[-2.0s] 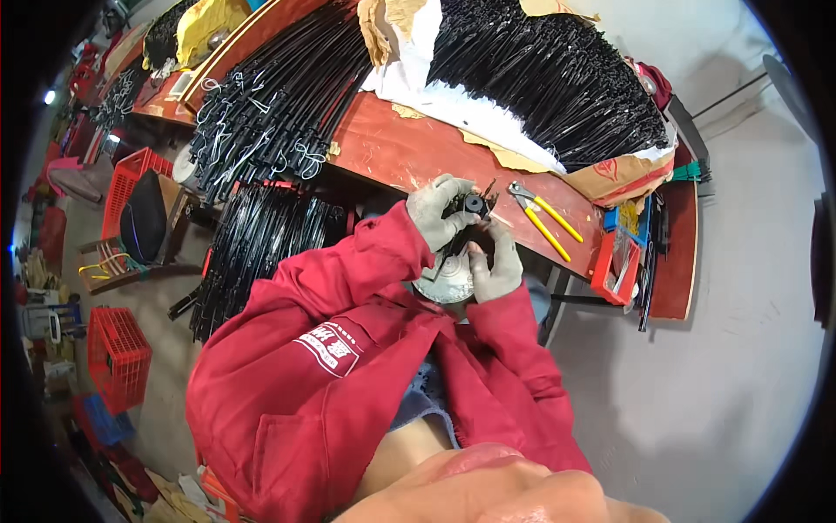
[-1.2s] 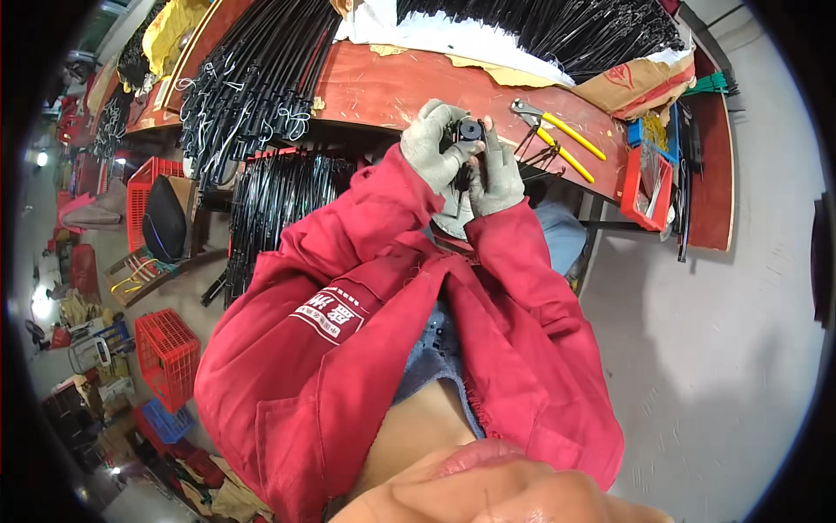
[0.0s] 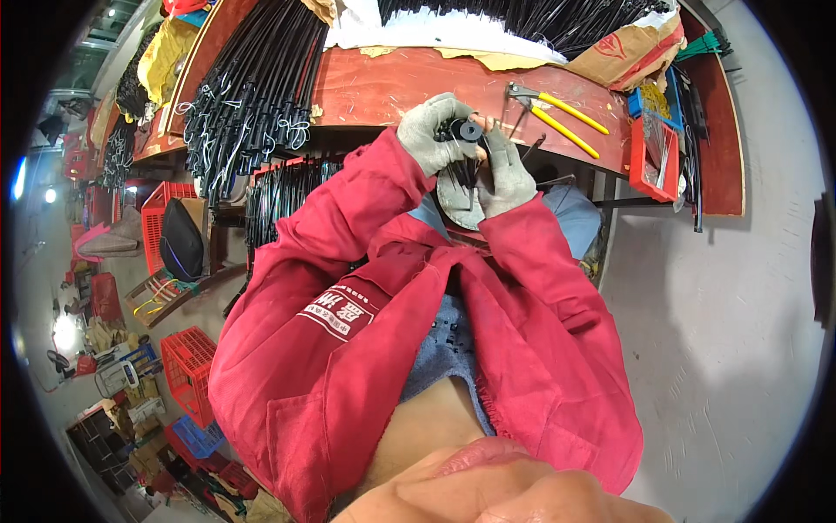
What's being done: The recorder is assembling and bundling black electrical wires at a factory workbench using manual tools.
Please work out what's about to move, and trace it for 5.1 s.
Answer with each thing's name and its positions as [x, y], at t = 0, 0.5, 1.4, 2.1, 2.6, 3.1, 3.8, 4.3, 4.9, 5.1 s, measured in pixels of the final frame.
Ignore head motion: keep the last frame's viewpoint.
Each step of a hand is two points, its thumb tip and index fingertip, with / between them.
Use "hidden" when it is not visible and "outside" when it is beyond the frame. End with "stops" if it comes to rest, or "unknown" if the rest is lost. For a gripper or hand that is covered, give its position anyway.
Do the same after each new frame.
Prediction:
black umbrella frame with round hub: [468, 135] [477, 134] [471, 159] [474, 152] [473, 152] [477, 150] [486, 158] [489, 159] [453, 156] [460, 150]
left hand: [477, 159]/[475, 129] [487, 154]/[481, 124] [464, 153]/[476, 113] [477, 149]/[478, 122] [486, 156]/[479, 130] [489, 157]/[488, 127] [502, 163]/[498, 136] [510, 166]/[496, 148] [479, 155]/[465, 144] [492, 170]/[477, 141]
right hand: [491, 163]/[494, 122] [495, 160]/[506, 121] [537, 176]/[509, 178] [481, 165]/[482, 167] [480, 163]/[481, 169] [488, 163]/[488, 163] [495, 170]/[492, 181] [491, 177]/[484, 180] [563, 126]/[564, 102] [565, 127]/[569, 106]

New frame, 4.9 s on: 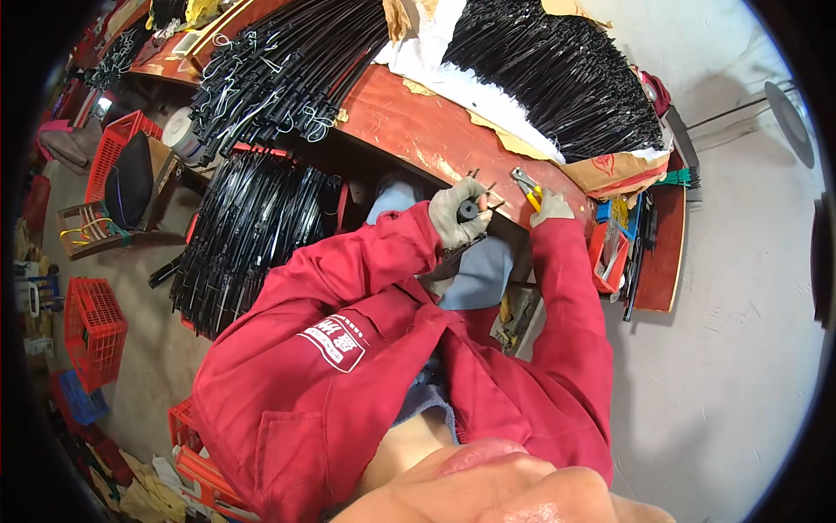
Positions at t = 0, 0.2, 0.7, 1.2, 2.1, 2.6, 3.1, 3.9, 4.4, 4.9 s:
black umbrella frame with round hub: [468, 211] [475, 207] [470, 200] [476, 209] [459, 198] [454, 196] [464, 201] [466, 200] [471, 203] [487, 175]
yellow-handled cutting pliers: [532, 194] [535, 197] [512, 240] [502, 252] [506, 238] [500, 241] [493, 268] [512, 236] [517, 233] [529, 195]
left hand: [488, 217]/[482, 204] [496, 233]/[491, 205] [486, 235]/[495, 193] [486, 244]/[497, 209] [467, 239]/[490, 211] [460, 236]/[489, 206] [459, 239]/[493, 218] [480, 237]/[501, 201] [490, 230]/[503, 194] [509, 193]/[511, 175]
right hand: [539, 213]/[546, 194] [540, 214]/[549, 198] [513, 252]/[510, 226] [492, 266]/[494, 236] [525, 276]/[535, 227] [518, 281]/[517, 244] [495, 303]/[481, 278] [519, 261]/[526, 221] [540, 256]/[546, 243] [521, 228]/[540, 204]

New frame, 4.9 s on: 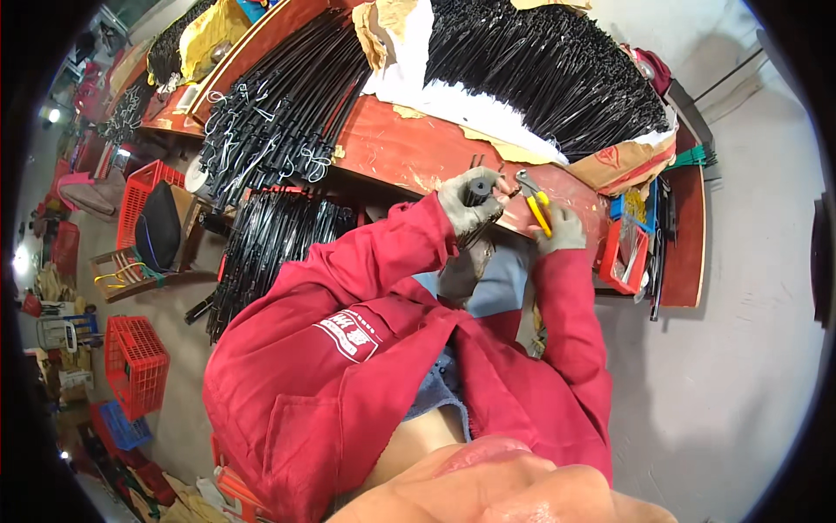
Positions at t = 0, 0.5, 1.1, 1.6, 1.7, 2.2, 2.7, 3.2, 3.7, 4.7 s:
black umbrella frame with round hub: [479, 191] [507, 204] [513, 247] [507, 236] [505, 241] [500, 226] [512, 241] [485, 222] [447, 214] [227, 287]
left hand: [504, 206]/[504, 187] [526, 231]/[530, 181] [527, 262]/[547, 217] [516, 248]/[525, 233] [516, 252]/[521, 239] [511, 243]/[513, 220] [515, 258]/[528, 208] [484, 237]/[478, 177] [465, 228]/[460, 177] [241, 288]/[232, 283]
right hand: [532, 237]/[550, 209] [483, 255]/[493, 223] [649, 190]/[654, 189] [629, 184]/[635, 180] [630, 189]/[636, 185] [587, 211]/[591, 204] [548, 194]/[522, 205] [512, 143]/[513, 174] [437, 255]/[432, 220] [453, 296]/[437, 274]

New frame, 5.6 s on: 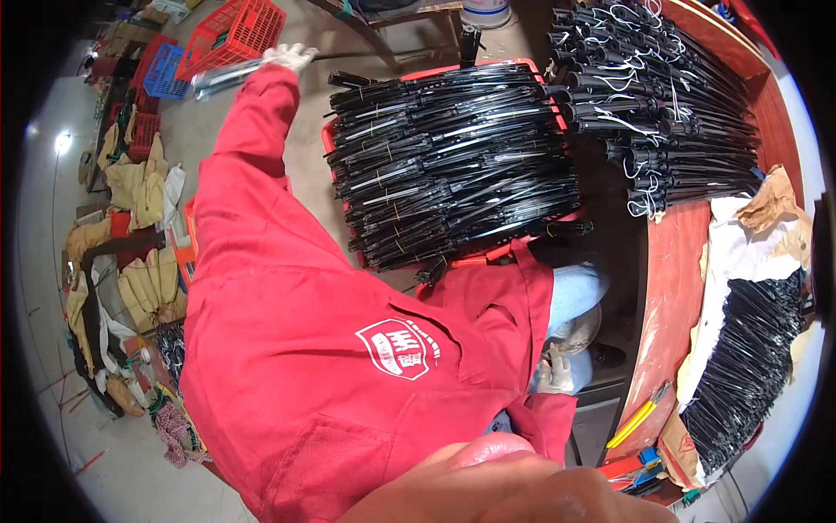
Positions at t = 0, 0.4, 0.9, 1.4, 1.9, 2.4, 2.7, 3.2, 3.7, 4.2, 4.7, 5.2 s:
black umbrella frame with round hub: [268, 69] [304, 2] hidden hidden hidden hidden hidden hidden hidden hidden hidden hidden
bunch of thin black ribs: hidden hidden hidden hidden hidden [695, 393] [695, 346] [696, 327] [693, 373] [710, 378] [704, 343] [705, 341]
left hand: [299, 67]/[312, 51] [337, 35]/[332, 36] [433, 60]/[433, 60] [610, 194]/[637, 196] [610, 374]/[632, 371] [691, 378]/[699, 380] [665, 370]/[668, 370] [691, 358]/[691, 352] [705, 374]/[710, 368] [694, 386]/[694, 384] [683, 349]/[696, 351] [695, 350]/[695, 344]
right hand: [545, 365]/[551, 348] [535, 354]/[544, 335] [533, 366]/[543, 353] [620, 388]/[637, 380] [741, 384]/[762, 385] [694, 430]/[701, 428] [685, 402]/[690, 393] [680, 381]/[686, 372] [688, 381]/[685, 382] [668, 420]/[684, 417] [692, 375]/[705, 365] [697, 358]/[702, 351]

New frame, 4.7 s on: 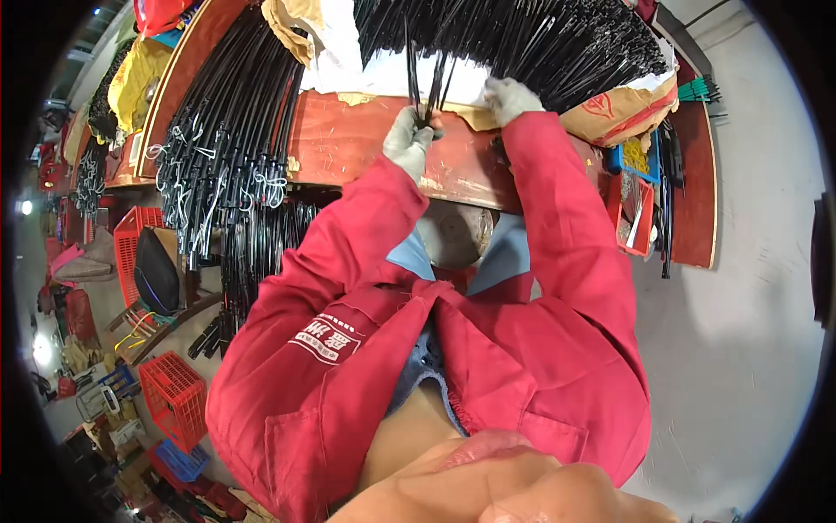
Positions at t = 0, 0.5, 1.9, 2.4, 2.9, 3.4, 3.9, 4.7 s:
bunch of thin black ribs: [423, 102] [414, 105] [390, 101] [419, 79] [407, 82] [408, 105] [413, 92] [440, 125]
left hand: [430, 131]/[432, 113] [417, 122]/[419, 118] [409, 120]/[417, 119] [432, 100]/[441, 91] [421, 108]/[429, 104] [424, 124]/[431, 122] [429, 114]/[437, 108] [449, 158]/[460, 155]
right hand: [498, 100]/[487, 80] [487, 87]/[481, 80] [500, 88]/[504, 78] [449, 141]/[448, 133] [483, 75]/[488, 78] [464, 67]/[479, 71] [446, 158]/[451, 150] [508, 340]/[496, 339]

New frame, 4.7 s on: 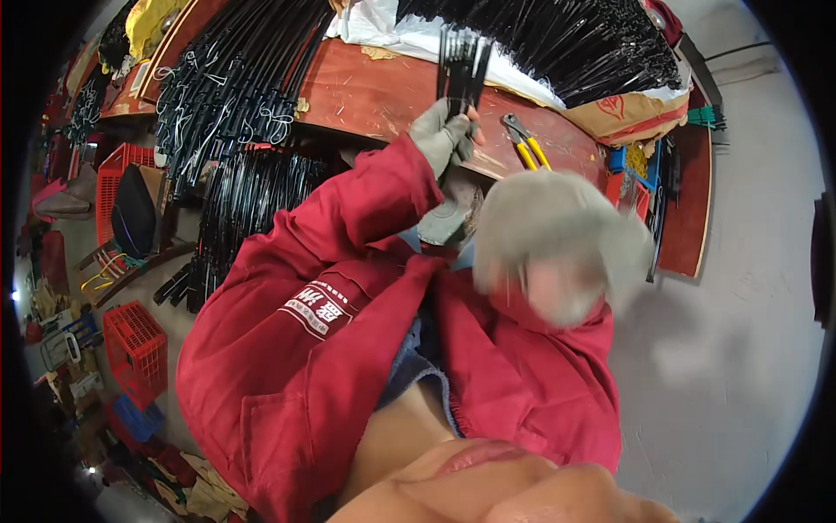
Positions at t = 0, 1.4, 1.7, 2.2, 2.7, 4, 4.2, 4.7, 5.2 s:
bunch of thin black ribs: [460, 85] [473, 197] [471, 204] [471, 210] [490, 186] [491, 173] [495, 174] [488, 172] [473, 189]
short thin metal wire: hidden hidden hidden hidden hidden [532, 165] [531, 160] [517, 153] [502, 179]
left hand: [462, 117]/[473, 117] [502, 143]/[507, 140] [515, 172]/[527, 161] [496, 164]/[502, 156] [509, 168]/[518, 167] [509, 156]/[516, 151] [515, 158]/[521, 151] [507, 156]/[515, 148] [489, 183]/[501, 173]
right hand: [547, 250]/[540, 241] [448, 253]/[440, 249] [442, 254]/[433, 251] [445, 266]/[438, 264] [629, 208]/[632, 201] [548, 181]/[549, 166] [543, 171]/[543, 156] [534, 165]/[524, 148] [567, 181]/[571, 167]

